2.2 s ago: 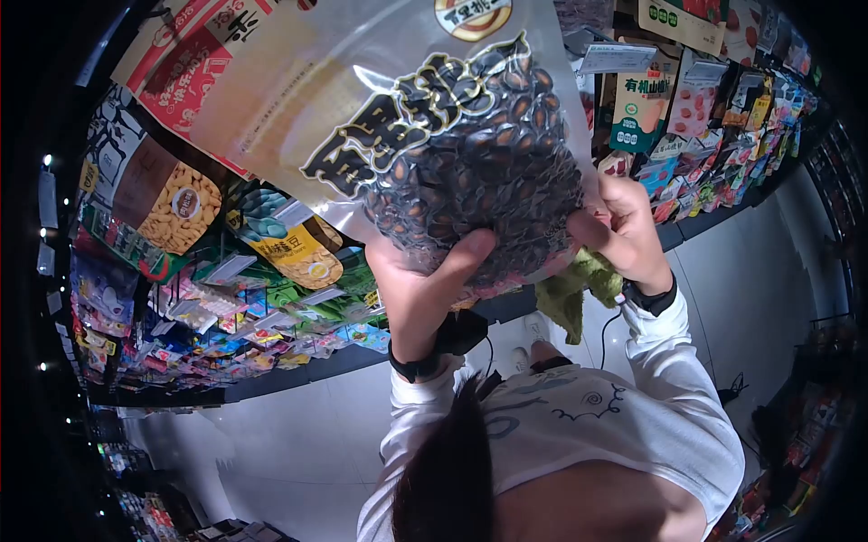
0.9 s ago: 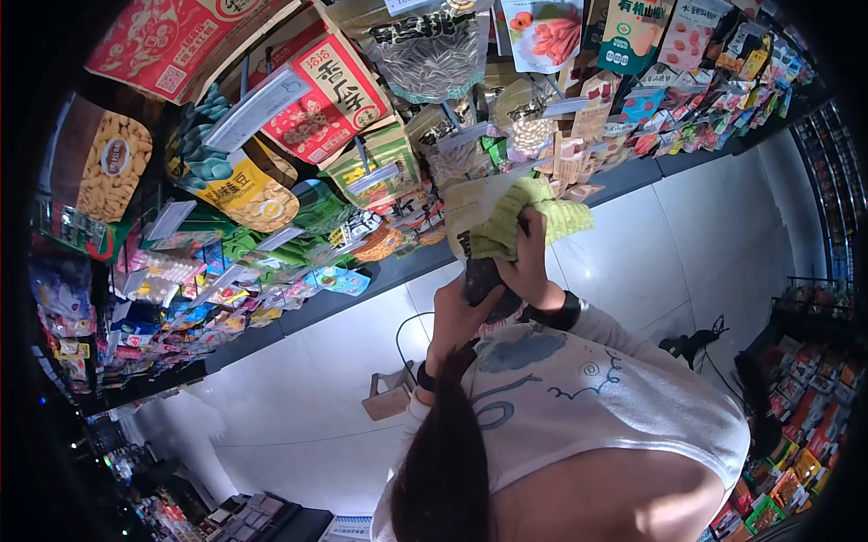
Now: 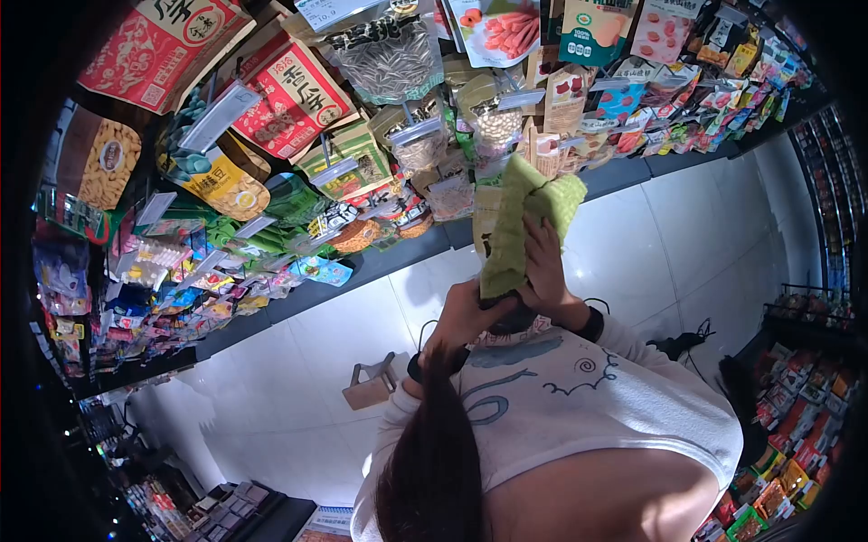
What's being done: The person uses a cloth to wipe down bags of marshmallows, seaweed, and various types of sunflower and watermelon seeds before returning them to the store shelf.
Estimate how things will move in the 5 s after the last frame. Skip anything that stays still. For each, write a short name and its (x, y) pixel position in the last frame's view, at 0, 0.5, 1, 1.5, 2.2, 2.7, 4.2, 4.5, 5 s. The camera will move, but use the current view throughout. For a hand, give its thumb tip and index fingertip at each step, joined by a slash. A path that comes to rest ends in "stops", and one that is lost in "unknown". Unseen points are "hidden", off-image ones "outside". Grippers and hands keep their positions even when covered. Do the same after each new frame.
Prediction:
clear bag of black watermelon seeds: (499, 257) (486, 264) (458, 260) (526, 258) (509, 262) (439, 275) (451, 267) (474, 232) (383, 240)
green cleaning cloth: (526, 221) (522, 256) (504, 257) (552, 205) (520, 232) (494, 253) (503, 272) (518, 228) (482, 268)
left hand: (513, 304)/(503, 286) (517, 312)/(512, 301) (487, 288)/(486, 281) (536, 307)/(525, 285) (494, 293)/(462, 275) (501, 312)/(475, 282) (449, 283)/(468, 273) (491, 264)/(490, 264) (375, 278)/(375, 251)
right hand: (513, 272)/(508, 245) (532, 306)/(521, 282) (537, 307)/(520, 289) (559, 246)/(559, 211) (531, 300)/(515, 276) (506, 280)/(482, 275) (523, 308)/(504, 293) (518, 256)/(503, 230) (503, 304)/(484, 291)

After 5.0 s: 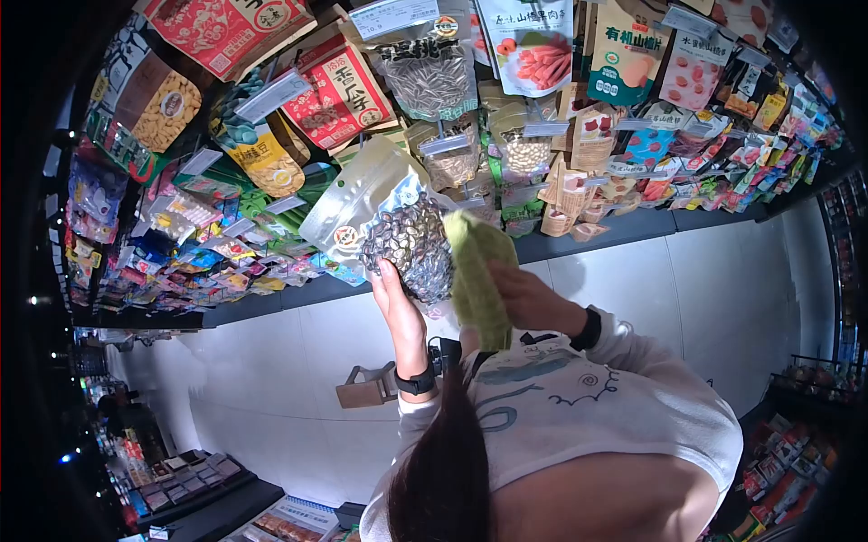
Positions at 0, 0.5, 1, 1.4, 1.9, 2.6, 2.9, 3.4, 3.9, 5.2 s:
clear bag of black watermelon seeds: (393, 230) (388, 205) (429, 208) (433, 199) (437, 194) (430, 144) (501, 154) (472, 39) outside outside
green cleaning cloth: (480, 275) (477, 223) (494, 177) (532, 231) (540, 232) (460, 227) (587, 179) (591, 131) outside outside
left hand: (378, 261)/(384, 239) (388, 239)/(389, 225) (410, 233)/(422, 215) (414, 240)/(421, 213) (450, 253)/(428, 213) (402, 251)/(450, 217) (474, 210)/(519, 190) (472, 80)/(418, 26) unknown
right hand: (495, 313)/(478, 295) (468, 277)/(456, 248) (491, 236)/(471, 202) (498, 232)/(506, 187) (497, 235)/(515, 189) (452, 322)/(438, 275) (517, 240)/(553, 208) (537, 116)/(549, 88) outside outside

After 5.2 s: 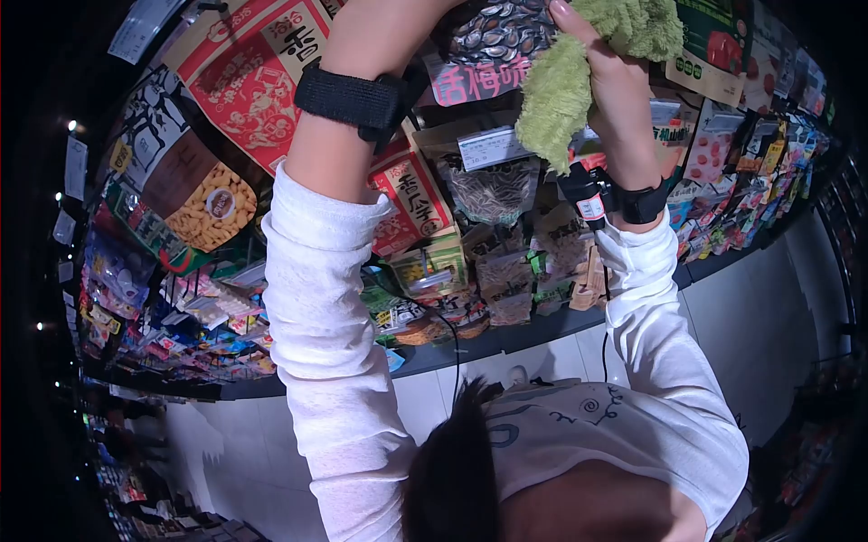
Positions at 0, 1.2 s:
clear bag of black watermelon seeds: (488, 34) (509, 49)

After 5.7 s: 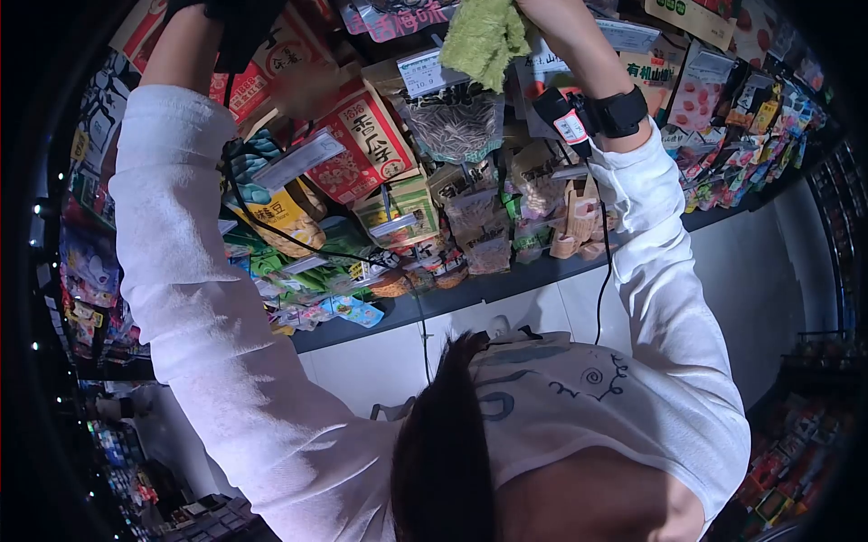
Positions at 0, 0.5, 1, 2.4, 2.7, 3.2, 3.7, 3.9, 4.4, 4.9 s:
green cleaning cloth: hidden hidden (604, 176) (574, 372) (581, 371) (578, 394) (595, 399) (624, 388) (608, 384) (551, 361)

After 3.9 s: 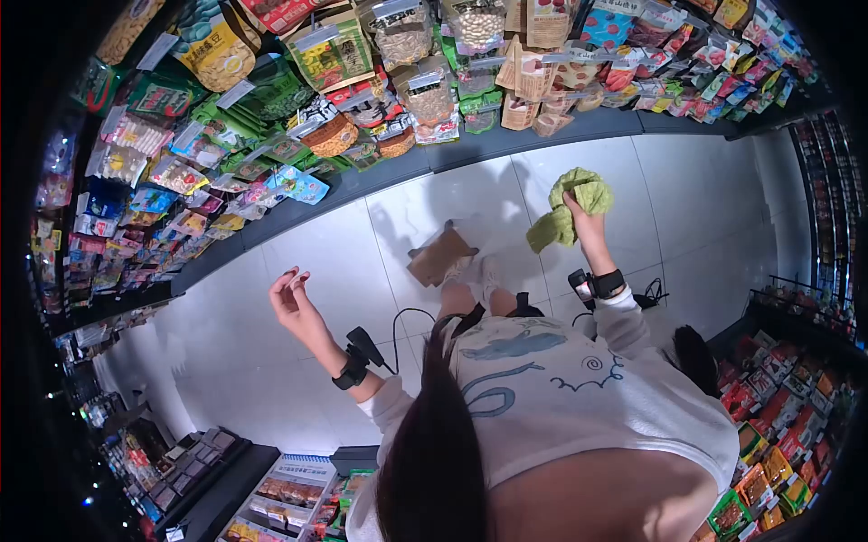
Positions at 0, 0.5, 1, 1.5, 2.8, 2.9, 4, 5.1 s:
green cleaning cloth: (571, 205) (552, 205) (484, 178) (440, 84) (509, 215) (503, 212) hidden (425, 123)
left hand: (296, 281)/(292, 275) (294, 274)/(291, 268) (222, 198)/(222, 195) (352, 88)/(343, 80) (434, 252)/(438, 255) (432, 260)/(436, 261) (440, 253)/(444, 258) (359, 118)/(347, 117)
right hand: (564, 194)/(571, 186) (545, 197)/(552, 188) (482, 164)/(492, 157) (434, 91)/(435, 80) (505, 224)/(504, 220) (500, 223)/(500, 220) (490, 229)/(490, 227) (418, 126)/(419, 116)

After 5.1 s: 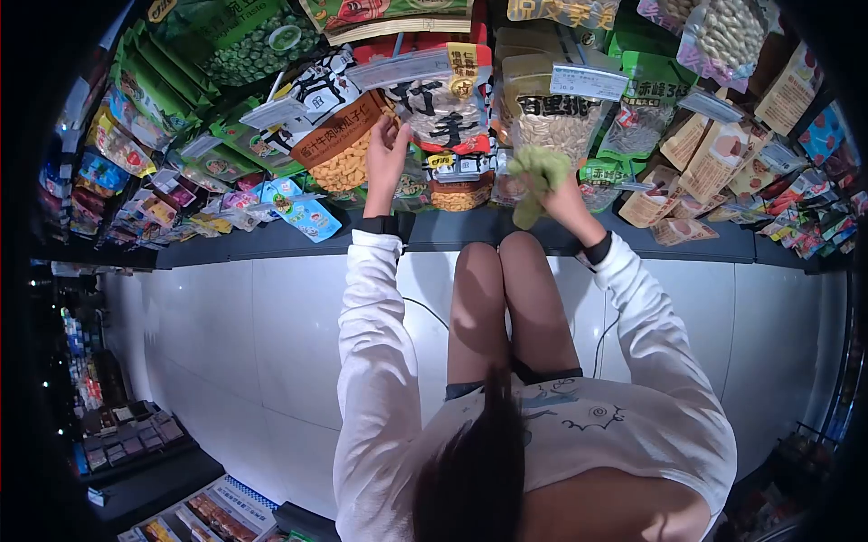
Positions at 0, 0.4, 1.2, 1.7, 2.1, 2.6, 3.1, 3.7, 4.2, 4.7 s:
green cleaning cloth: (537, 179) (479, 133) (512, 254) (605, 295) (495, 312) (561, 295) (543, 262) (571, 223) (554, 379) (484, 321)
red-topped bag of sunflower seeds: (438, 98) (430, 94) (426, 195) (504, 276) (516, 263) (504, 295) (466, 270) (489, 281) (520, 273) (472, 270)
left hand: (408, 127)/(388, 118) (429, 132)/(411, 114) (438, 261)/(432, 234) (514, 340)/(506, 315) (510, 335)/(498, 319) (510, 347)/(502, 324) (485, 325)/(465, 293) (473, 336)/(465, 297) (503, 326)/(459, 282) (438, 392)/(474, 320)
right hand: (523, 182)/(529, 161) (453, 134)/(472, 116) (479, 243)/(498, 212) (545, 334)/(563, 306) (494, 366)/(483, 325) (527, 352)/(540, 310) (549, 306)/(552, 277) (592, 284)/(572, 252) (579, 310)/(553, 290) (500, 385)/(495, 341)

